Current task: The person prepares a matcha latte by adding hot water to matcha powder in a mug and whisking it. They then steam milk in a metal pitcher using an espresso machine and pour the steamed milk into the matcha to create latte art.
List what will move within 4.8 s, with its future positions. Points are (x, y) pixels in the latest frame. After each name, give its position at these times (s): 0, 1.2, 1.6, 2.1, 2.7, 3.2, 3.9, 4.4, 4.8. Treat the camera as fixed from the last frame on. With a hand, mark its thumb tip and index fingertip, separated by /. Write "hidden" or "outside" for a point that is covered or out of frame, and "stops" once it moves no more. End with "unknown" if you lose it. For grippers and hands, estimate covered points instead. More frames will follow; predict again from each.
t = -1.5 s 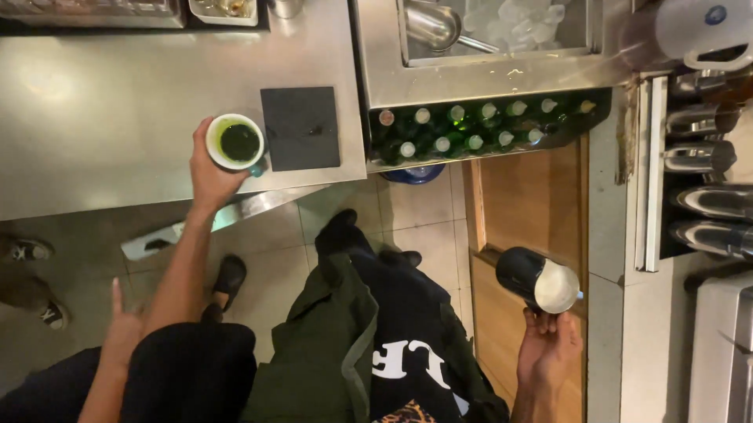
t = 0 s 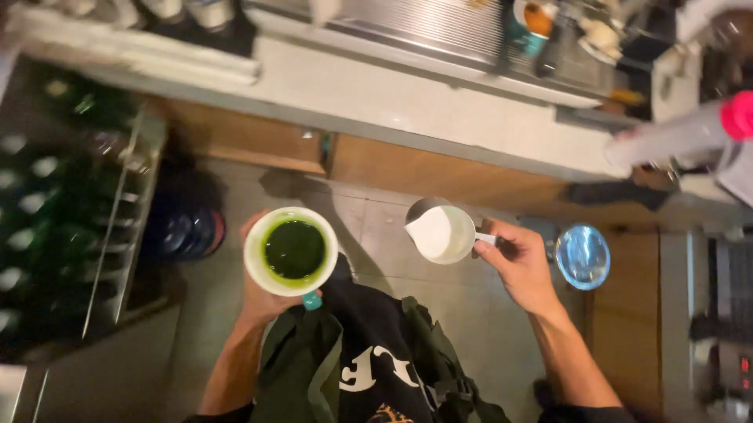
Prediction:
teal mug with white interior: (291, 251) (561, 129) (559, 122) (560, 130) (572, 129) (572, 122) (573, 123) (576, 122) (579, 118)
black metal milk pitcher: (440, 230) (644, 120) (644, 115) (653, 111) (658, 122) (667, 138) (666, 141) (659, 124) (658, 122)
left hand: (315, 299)/(255, 215) (556, 164)/(551, 96) (555, 159)/(551, 89) (552, 168)/(557, 95) (560, 167)/(571, 94) (562, 157)/(569, 89) (558, 155)/(571, 87) (561, 159)/(575, 86) (568, 153)/(577, 84)
right hand: (472, 239)/(486, 259) (680, 128)/(712, 138) (683, 120)/(720, 130) (699, 116)/(736, 126) (705, 126)/(748, 135) (720, 141)/(733, 154) (717, 145)/(733, 162) (700, 130)/(736, 142) (699, 130)/(739, 140)

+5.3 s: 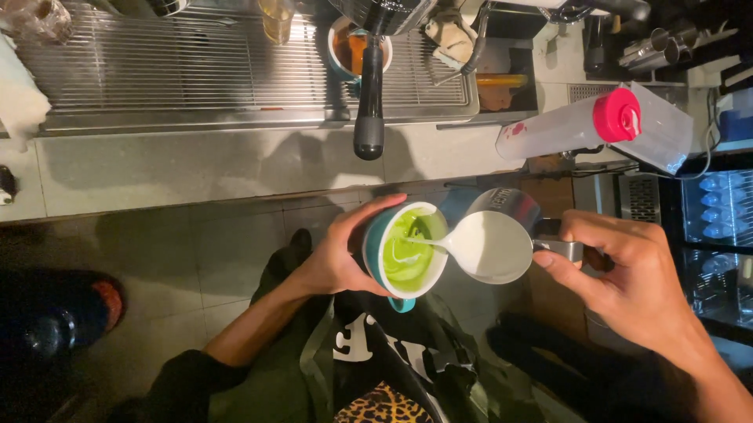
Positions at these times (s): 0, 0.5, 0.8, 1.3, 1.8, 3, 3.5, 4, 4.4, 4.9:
teal mug with white interior: (406, 249) (406, 242) (400, 247) (397, 258) (395, 257) (382, 262) (386, 261) stops
black metal milk pitcher: (494, 239) (564, 249) (517, 243) (491, 252) (485, 250) (484, 250) (485, 248) (493, 255) (491, 251) (490, 249)
left hand: (396, 301)/(401, 201) (398, 293)/(398, 188) (386, 297)/(389, 192) (382, 308)/(390, 204) (386, 306)/(388, 204) (364, 311)/(373, 206) (375, 312)/(381, 206) stops
right hand: (541, 256)/(578, 265) (637, 274)/(641, 263) (569, 268)/(591, 269) (532, 276)/(564, 272) (522, 279)/(560, 271) (531, 271)/(565, 267) (527, 276)/(564, 270) stops

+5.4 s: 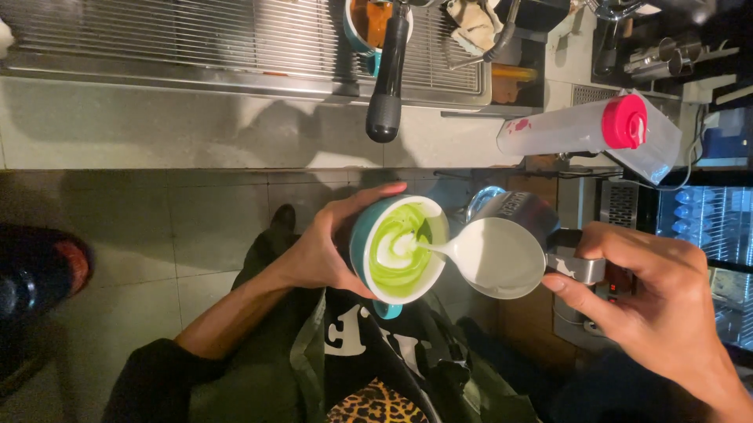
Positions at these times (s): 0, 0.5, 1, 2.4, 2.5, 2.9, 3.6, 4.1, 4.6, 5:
teal mug with white interior: (399, 249) (398, 244) (399, 266) (403, 301) (403, 301) (402, 303) (405, 304) (408, 305) (409, 307) (408, 300)
black metal milk pitcher: (504, 247) (500, 255) (520, 251) (498, 264) (498, 265) (499, 266) (504, 268) (510, 269) (513, 269) (529, 279)
left hand: (381, 302)/(398, 188) (381, 296)/(396, 184) (369, 310)/(400, 200) (367, 342)/(425, 241) stops
right hand: (552, 282)/(592, 275) (551, 295)/(595, 282) (577, 284)/(601, 280) (542, 308)/(588, 299) (543, 309)/(587, 300) (538, 309)/(590, 303) (544, 310)/(598, 308) (554, 312)/(605, 307) (556, 310)/(606, 307) (584, 305)/(622, 312)

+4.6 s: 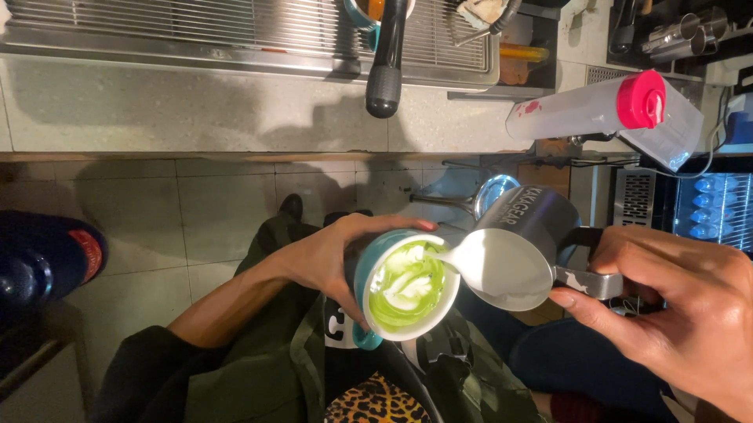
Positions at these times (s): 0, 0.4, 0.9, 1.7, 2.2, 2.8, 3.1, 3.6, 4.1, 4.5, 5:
teal mug with white interior: (407, 286) (406, 278) (403, 254) (402, 213) (399, 211) (394, 208) (394, 209) (395, 210) (398, 212) (398, 216) (397, 220)
black metal milk pitcher: (518, 249) (534, 258) (562, 258) (494, 257) (485, 244) (483, 241) (487, 240) (494, 239) (501, 237) (508, 237) (510, 230)
left hand: (366, 326)/(429, 226) (368, 323)/(429, 221) (373, 305)/(411, 200) (409, 274)/(379, 168) (408, 272)/(373, 164) (404, 271)/(368, 162) (402, 273)/(369, 160) (403, 273)/(370, 163) (406, 273)/(373, 167) (399, 276)/(375, 169) (401, 281)/(375, 174)
right hand: (562, 290)/(616, 287) (591, 285)/(632, 292) (625, 295)/(645, 298) (536, 292)/(579, 293) (516, 283)/(564, 284) (510, 276)/(555, 275) (512, 278)/(555, 277) (520, 279)/(566, 276) (528, 276)/(575, 275) (536, 277)/(579, 271) (538, 266)/(580, 262)

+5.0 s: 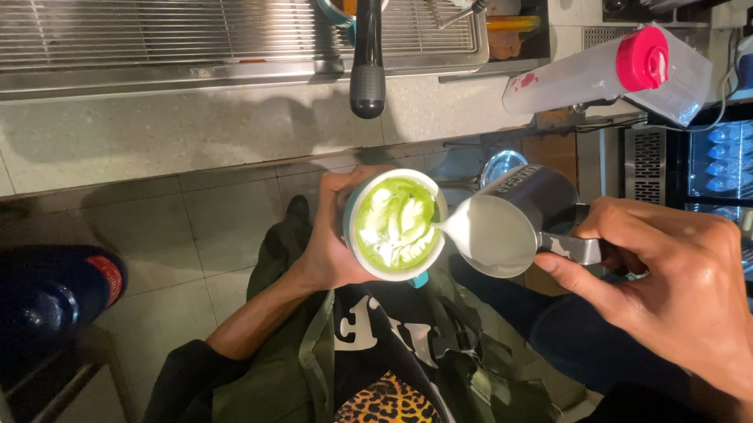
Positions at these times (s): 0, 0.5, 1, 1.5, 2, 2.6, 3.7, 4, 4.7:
teal mug with white interior: (395, 224) (394, 227) (396, 230) (395, 227) (395, 227) (395, 227) (397, 233) (397, 236) (390, 241)
black metal milk pitcher: (513, 221) (513, 217) (516, 214) (517, 239) (508, 230) (501, 248) (481, 245) (479, 250) (463, 229)
left hand: (407, 285)/(367, 181) (407, 288)/(366, 183) (409, 289)/(368, 188) (403, 285)/(364, 182) (405, 283)/(364, 184) (406, 286)/(364, 184) (407, 292)/(365, 191) (408, 295)/(366, 195) (403, 301)/(363, 195)
right hand: (545, 256)/(589, 247) (546, 251)/(590, 240) (547, 249)/(593, 236) (575, 268)/(617, 262) (554, 263)/(599, 257) (556, 276)/(605, 264) (523, 293)/(543, 263) (520, 297)/(531, 260) (494, 281)/(555, 266)

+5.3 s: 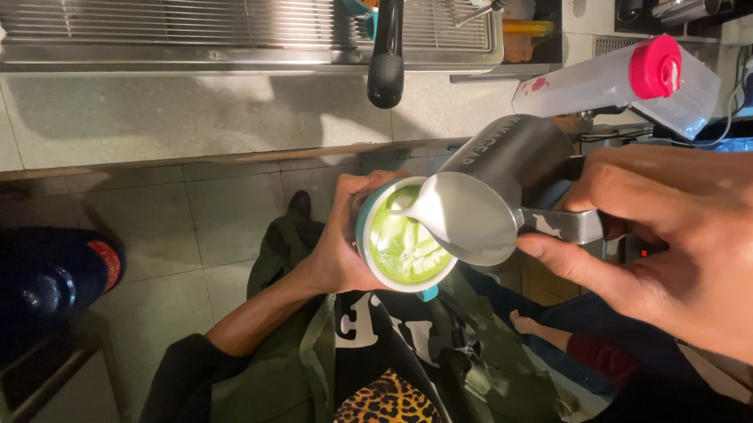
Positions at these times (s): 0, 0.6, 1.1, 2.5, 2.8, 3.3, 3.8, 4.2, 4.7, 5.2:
teal mug with white interior: (408, 234) (412, 250) (413, 253) (520, 181) (520, 182) (517, 186) (512, 190) (508, 200) (496, 232) (486, 265)
black metal milk pitcher: (492, 192) (544, 196) (568, 176) (698, 99) (702, 97) (705, 96) (718, 99) (693, 142) (620, 178) (585, 210)
left hand: (411, 292)/(379, 188) (398, 306)/(389, 193) (398, 306)/(403, 192) (511, 223)/(508, 129) (510, 224)/(508, 130) (506, 227)/(504, 134) (500, 230)/(500, 138) (492, 238)/(495, 145) (474, 279)/(486, 172) (462, 314)/(486, 201)
right hand: (527, 232)/(591, 229) (616, 230)/(651, 211) (625, 202)/(627, 187) (730, 84)/(743, 108) (733, 80)/(745, 103) (732, 80)/(746, 94) outside outside (681, 238)/(724, 214) (649, 297)/(687, 266)

